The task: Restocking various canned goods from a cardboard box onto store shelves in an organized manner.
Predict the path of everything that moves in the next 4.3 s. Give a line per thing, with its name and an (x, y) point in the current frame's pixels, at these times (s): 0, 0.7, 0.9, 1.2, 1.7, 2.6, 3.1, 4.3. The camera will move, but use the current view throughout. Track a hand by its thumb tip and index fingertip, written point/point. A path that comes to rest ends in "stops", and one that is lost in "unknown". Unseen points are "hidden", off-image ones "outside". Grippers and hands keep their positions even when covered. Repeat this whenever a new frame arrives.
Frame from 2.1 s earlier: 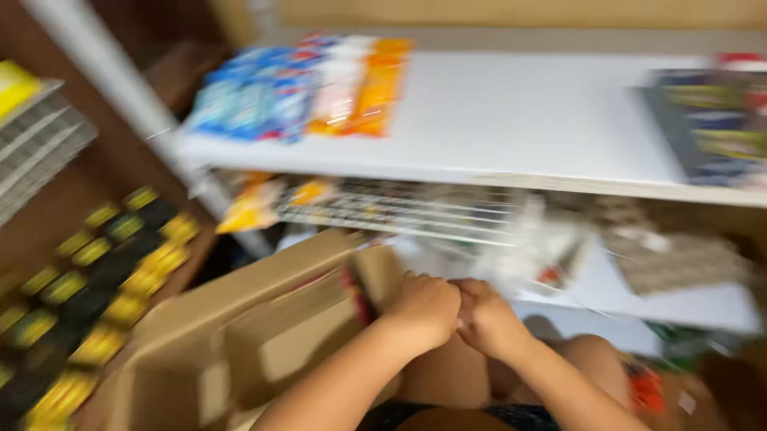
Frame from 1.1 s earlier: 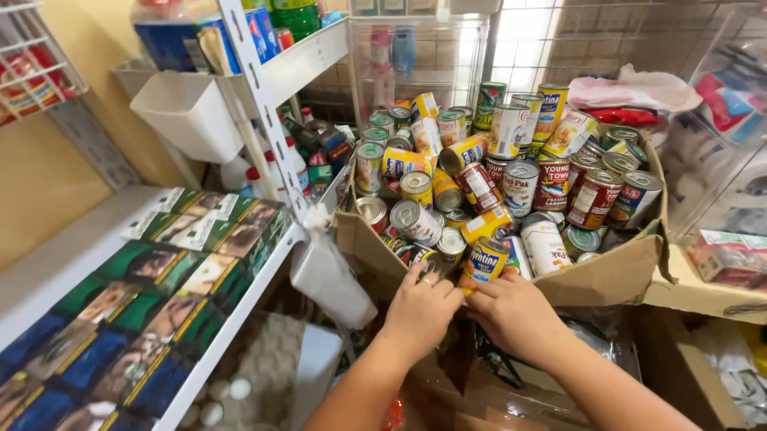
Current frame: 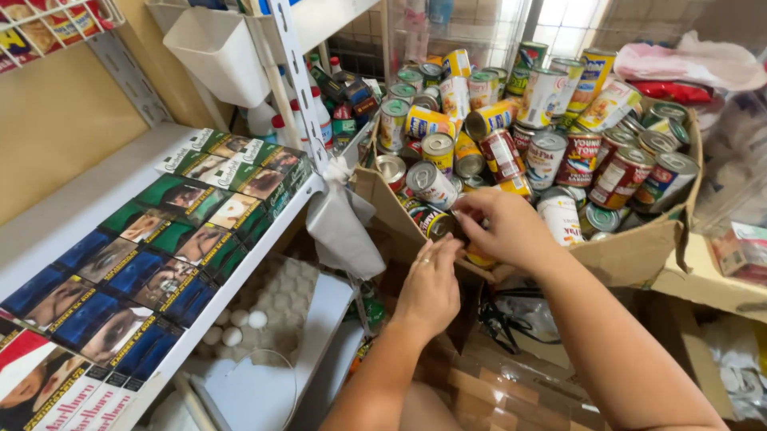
white Uni-Pak mackerel can: (431, 186) (447, 194) (425, 258) (395, 288) (402, 276) (192, 387) outside outside
left hand: (450, 270)/(457, 242) (435, 274)/(426, 243) (378, 280)/(424, 273) (387, 328)/(390, 306) (369, 310)/(396, 292) outside/(225, 401) outside outside
right hand: (459, 226)/(458, 218) (441, 207)/(461, 155) (440, 261)/(439, 201) (417, 275)/(403, 239) (424, 291)/(397, 259) outside/(169, 385) outside outside

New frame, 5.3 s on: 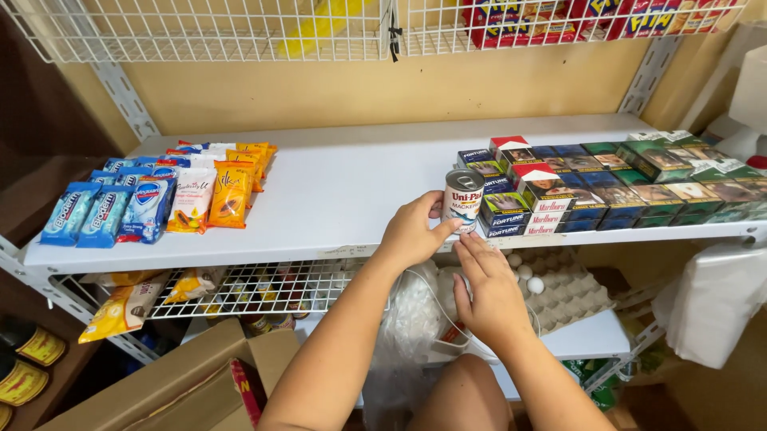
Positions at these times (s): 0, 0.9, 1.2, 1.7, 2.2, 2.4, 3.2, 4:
right hand: (459, 278)/(458, 243) (459, 283)/(464, 244) (463, 281)/(466, 245) (465, 282)/(465, 248) (491, 277)/(493, 250) (493, 277)/(496, 248) (485, 278)/(493, 246) (468, 283)/(467, 246)

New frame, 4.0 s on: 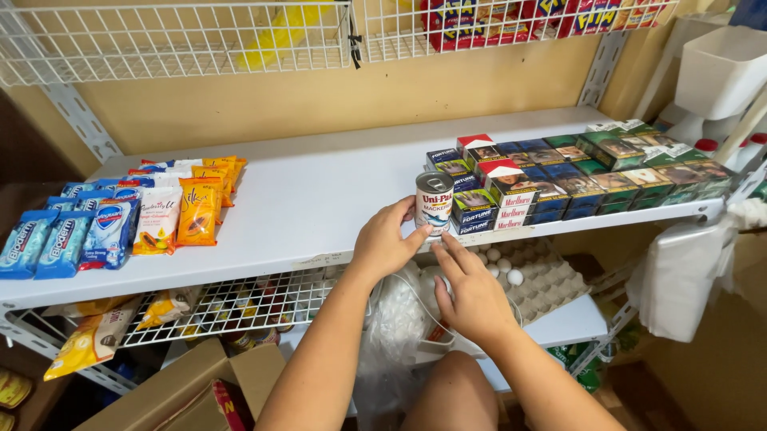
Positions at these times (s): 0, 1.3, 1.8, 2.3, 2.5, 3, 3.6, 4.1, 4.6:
left hand: (430, 230)/(417, 199) outside outside outside outside outside outside outside outside
right hand: (439, 280)/(436, 244) outside outside outside outside outside outside outside outside

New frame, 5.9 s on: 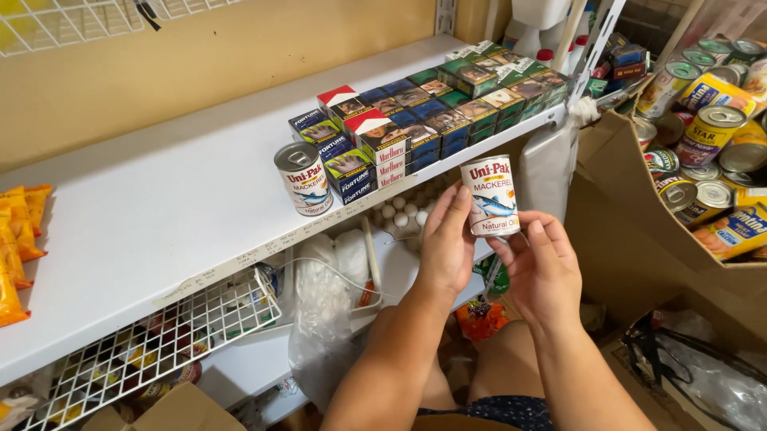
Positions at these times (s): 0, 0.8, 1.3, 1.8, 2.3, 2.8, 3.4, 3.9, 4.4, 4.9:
white Uni-Pak mackerel can: (490, 196) (494, 199) (464, 189) (334, 101) (265, 93) (280, 152) stops
left hand: (460, 192)/(477, 176) (463, 192)/(482, 187) (427, 181)/(448, 165) (307, 100)/(312, 59) (243, 153)/(225, 124) (235, 149)/(255, 138) (233, 148)/(265, 135) (235, 149)/(267, 140) (257, 159)/(266, 142) (264, 167)/(265, 152)
right hand: (536, 225)/(522, 215) (518, 208)/(518, 216) (568, 157)/(546, 196) (340, 84)/(322, 38) (260, 102)/(253, 47) (274, 151)/(250, 136) (289, 130)/(275, 133) (290, 133)/(276, 135) (292, 128)/(272, 125) (302, 132)/(279, 135)

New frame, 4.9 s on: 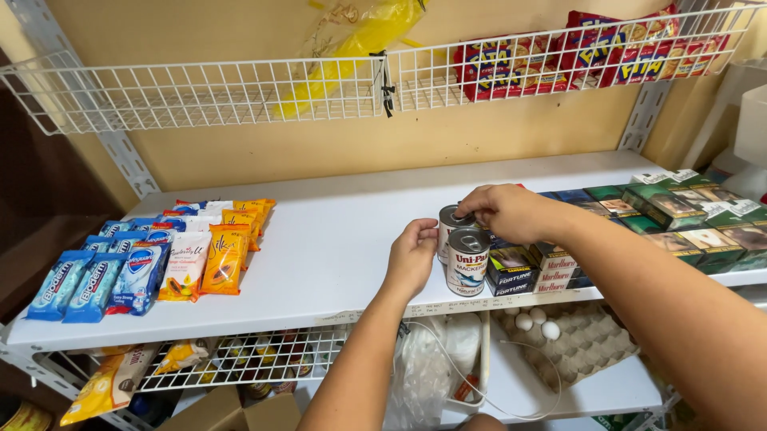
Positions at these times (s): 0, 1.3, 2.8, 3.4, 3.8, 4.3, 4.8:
left hand: (433, 237)/(437, 224) outside outside outside outside outside outside
right hand: (481, 219)/(459, 215) outside outside outside outside outside outside

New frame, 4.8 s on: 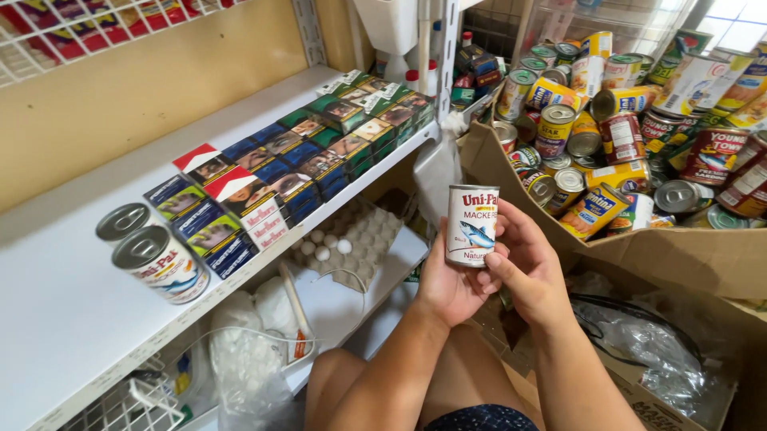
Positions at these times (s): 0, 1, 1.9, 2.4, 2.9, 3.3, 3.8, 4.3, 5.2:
white Uni-Pak mackerel can: (471, 225) (283, 287) (75, 209) (73, 164) (107, 196) (123, 200) stops
left hand: (440, 218)/(496, 227) (271, 279)/(319, 274) (34, 233)/(64, 199) (83, 229)/(99, 209) (89, 227)/(115, 208) (84, 227)/(112, 204) (88, 229)/(118, 213) (94, 228)/(111, 214) (62, 230)/(122, 207)
right hand: (489, 257)/(495, 202) (311, 302)/(302, 233) (102, 202)/(79, 131) (96, 163)/(64, 111) (121, 204)/(87, 182) (129, 186)/(106, 185) (130, 186)/(108, 187) (117, 176)/(115, 159) (105, 157)/(121, 182)

